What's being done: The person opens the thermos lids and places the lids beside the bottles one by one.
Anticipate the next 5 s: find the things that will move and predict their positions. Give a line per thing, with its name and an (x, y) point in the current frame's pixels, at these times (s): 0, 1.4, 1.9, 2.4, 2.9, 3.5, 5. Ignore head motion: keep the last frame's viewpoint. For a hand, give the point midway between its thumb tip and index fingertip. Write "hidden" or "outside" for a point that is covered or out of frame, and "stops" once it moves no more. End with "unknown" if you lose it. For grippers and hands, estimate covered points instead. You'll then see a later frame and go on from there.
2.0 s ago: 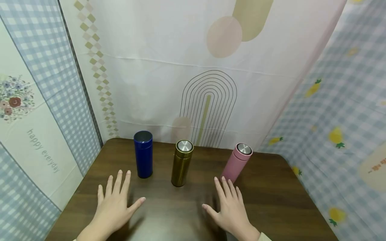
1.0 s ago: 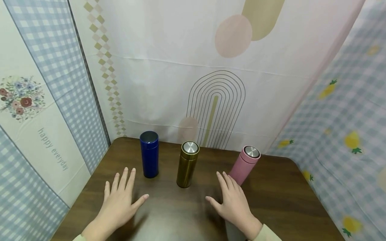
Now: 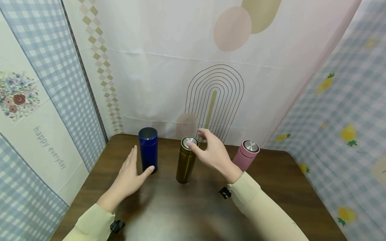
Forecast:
blue thermos bottle: (149, 157) (148, 167) (148, 171) (150, 176) (154, 176) (153, 179) (155, 182)
blue thermos lid: (148, 136) (148, 147) (153, 153) (165, 159) (175, 159) (177, 165) (182, 171)
left hand: (146, 156) (151, 158) (152, 164) (157, 171) (160, 173) (161, 176) (161, 179)
right hand: (194, 136) (153, 146) (153, 152) (161, 159) (169, 159) (170, 165) (178, 169)

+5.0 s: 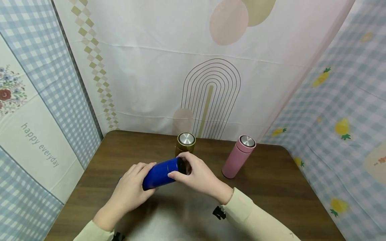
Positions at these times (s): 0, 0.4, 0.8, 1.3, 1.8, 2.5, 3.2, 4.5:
right hand: (175, 166) (176, 167) (174, 172) (176, 165) (178, 166) (177, 173) (181, 170) (184, 166)

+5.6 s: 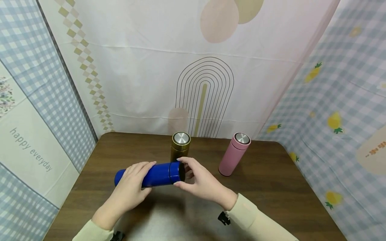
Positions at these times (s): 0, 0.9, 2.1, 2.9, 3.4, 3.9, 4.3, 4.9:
blue thermos bottle: (145, 176) (145, 176) (144, 177) (143, 177) (140, 176) (144, 173) (145, 170) (145, 168)
blue thermos lid: (177, 172) (177, 173) (177, 173) (177, 175) (181, 172) (183, 173) (183, 175) (185, 178)
left hand: (156, 175) (156, 176) (156, 176) (155, 176) (150, 174) (150, 171) (148, 168) (148, 166)

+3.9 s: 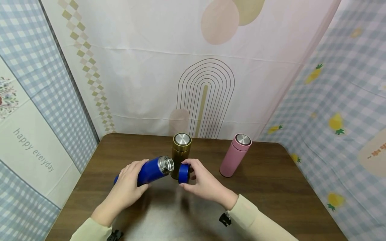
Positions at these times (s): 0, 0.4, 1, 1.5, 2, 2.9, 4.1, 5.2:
blue thermos bottle: (145, 173) (146, 170) (146, 169) (146, 168) (145, 164) (145, 155) stops
blue thermos lid: (184, 173) (184, 176) (186, 179) (184, 182) (173, 191) (159, 192) stops
left hand: (151, 172) (150, 169) (149, 167) (149, 165) (148, 162) (148, 155) (145, 168) (162, 168)
right hand: (182, 174) (181, 175) (183, 177) (181, 182) (172, 187) (159, 193) (191, 176) (199, 160)

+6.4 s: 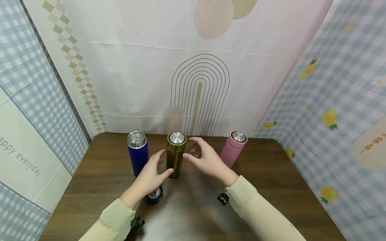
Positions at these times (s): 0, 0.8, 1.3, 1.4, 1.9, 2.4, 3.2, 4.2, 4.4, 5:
gold thermos bottle: (174, 161) (173, 161) (174, 164) (175, 165) (174, 167) (172, 167) (168, 169) (168, 172) stops
gold thermos lid with silver top: (177, 140) (176, 140) (180, 144) (181, 144) (186, 147) (191, 149) (192, 157) (192, 161) stops
left hand: (170, 159) (173, 159) (173, 162) (174, 163) (175, 165) (175, 167) (167, 170) (168, 173) stops
right hand: (188, 147) (183, 146) (181, 146) (181, 147) (185, 149) (189, 151) (193, 154) (190, 159) stops

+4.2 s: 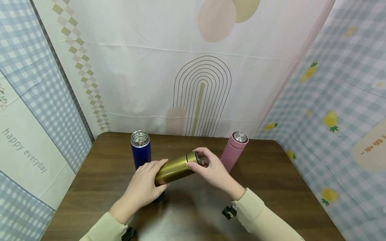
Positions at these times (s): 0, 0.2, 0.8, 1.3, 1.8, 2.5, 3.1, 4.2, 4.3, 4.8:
right hand: (192, 159) (192, 159) (192, 160) (192, 161) (192, 161) (194, 163) (193, 158) (194, 164) stops

